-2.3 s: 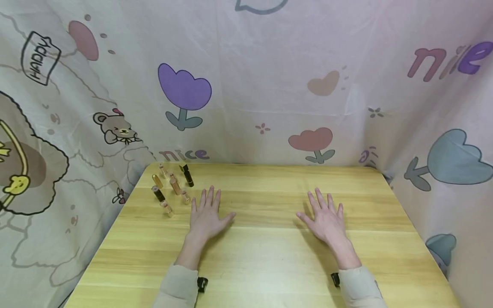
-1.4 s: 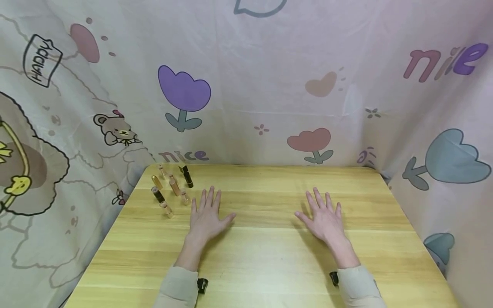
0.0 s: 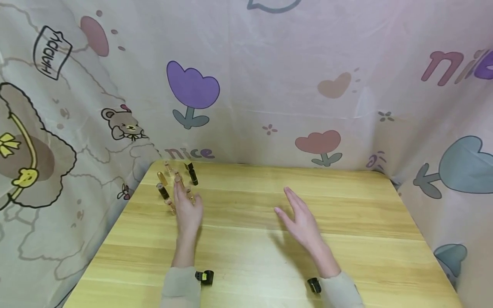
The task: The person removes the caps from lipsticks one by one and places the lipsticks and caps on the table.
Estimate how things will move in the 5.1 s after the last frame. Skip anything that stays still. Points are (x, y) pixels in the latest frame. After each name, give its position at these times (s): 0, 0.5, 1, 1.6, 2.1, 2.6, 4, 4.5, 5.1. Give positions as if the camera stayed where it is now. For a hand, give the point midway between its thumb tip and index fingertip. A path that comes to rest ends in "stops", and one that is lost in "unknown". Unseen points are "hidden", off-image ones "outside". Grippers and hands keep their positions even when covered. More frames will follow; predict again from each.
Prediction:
small gold lipstick: hidden hidden hidden (205, 196) (226, 192) (238, 193) (262, 194) (284, 182) (292, 171)
clear lipstick cap: (188, 192) (188, 191) (188, 190) (198, 188) (218, 187) (229, 188) (224, 184) (248, 175) (263, 167)
left hand: (181, 189) (179, 189) (183, 191) (194, 188) (212, 184) (223, 186) (221, 182) (247, 174) (261, 166)
right hand: (277, 199) (258, 199) (243, 194) (230, 189) (228, 189) (229, 193) (256, 198) (277, 184) (286, 173)

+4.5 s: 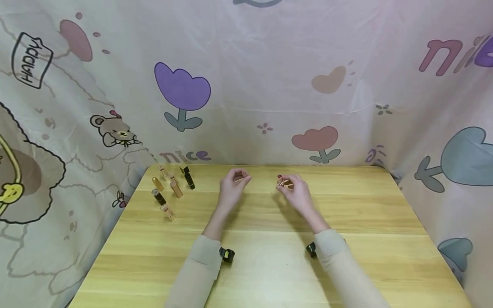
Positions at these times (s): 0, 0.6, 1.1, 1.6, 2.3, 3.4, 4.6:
small gold lipstick: (282, 182) (290, 170) (289, 166) stops
clear lipstick cap: (244, 177) (260, 167) (264, 164) stops
left hand: (243, 176) (258, 167) (261, 165) (260, 165) (256, 161) (186, 167) (183, 177)
right hand: (275, 184) (284, 172) (286, 169) (285, 169) (285, 169) (286, 164) (255, 161)

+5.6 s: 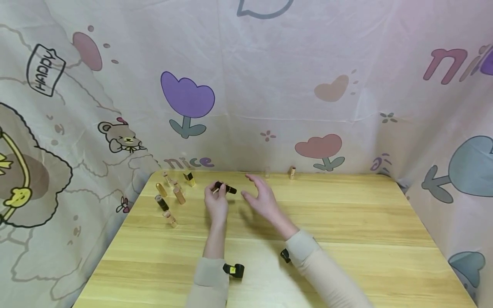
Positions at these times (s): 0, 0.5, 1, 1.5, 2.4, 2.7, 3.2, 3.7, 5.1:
black and gold lipstick: (231, 190) (249, 195) (258, 201) (260, 202) (261, 198) (261, 199) (259, 199) hidden (296, 173)
black lipstick cap: (220, 186) (237, 189) (246, 192) (248, 192) (249, 188) (250, 189) (245, 189) hidden (258, 170)
left hand: (215, 185) (233, 189) (243, 193) (244, 192) (245, 188) stops
right hand: (239, 184) (241, 193) (249, 201) (251, 203) (253, 199) stops

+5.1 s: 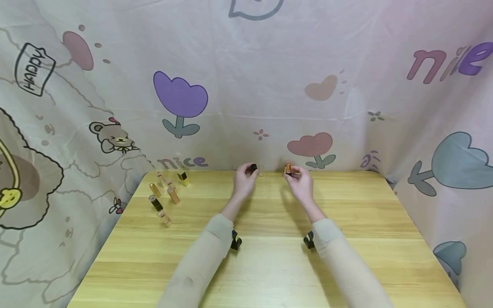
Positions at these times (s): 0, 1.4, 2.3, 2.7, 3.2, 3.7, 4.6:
black lipstick cap: (252, 169) (260, 178) stops
left hand: (252, 168) (258, 178) (244, 174) (214, 168) (169, 176) (161, 186) (165, 191)
right hand: (284, 173) (284, 182) (284, 184) (285, 184) (285, 184) (285, 182) (279, 169)

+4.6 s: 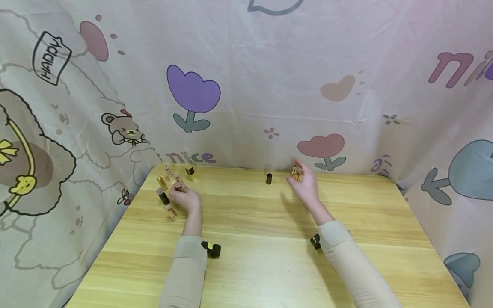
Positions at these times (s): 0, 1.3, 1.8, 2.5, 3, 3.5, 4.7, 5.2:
rose-gold lipstick: (183, 190) (220, 186) (248, 188) (260, 191) (260, 194) (272, 192) (299, 190) (298, 194)
rose-gold lipstick cap: (178, 185) (210, 182) (236, 182) (248, 185) (248, 186) (231, 180) (267, 187) (268, 191)
left hand: (173, 186) (207, 180) (233, 182) (244, 185) (243, 185) (227, 180) (266, 189) (266, 194)
right hand: (288, 169) (251, 175) (246, 182) (249, 192) (250, 195) (265, 195) (293, 191) (294, 194)

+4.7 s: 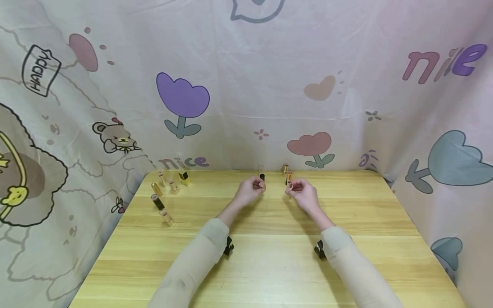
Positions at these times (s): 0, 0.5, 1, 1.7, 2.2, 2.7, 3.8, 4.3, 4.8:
gold lipstick with clear cap: (173, 187) (173, 187) (173, 187) (173, 187) (173, 187) (173, 187) (172, 184) (178, 185) (198, 186)
left hand: (259, 188) (259, 193) (257, 194) (233, 181) (184, 170) (160, 179) (163, 181) (171, 182) (185, 184)
right hand: (285, 190) (286, 192) (286, 194) (287, 194) (287, 194) (287, 194) (287, 187) (279, 177) (263, 174)

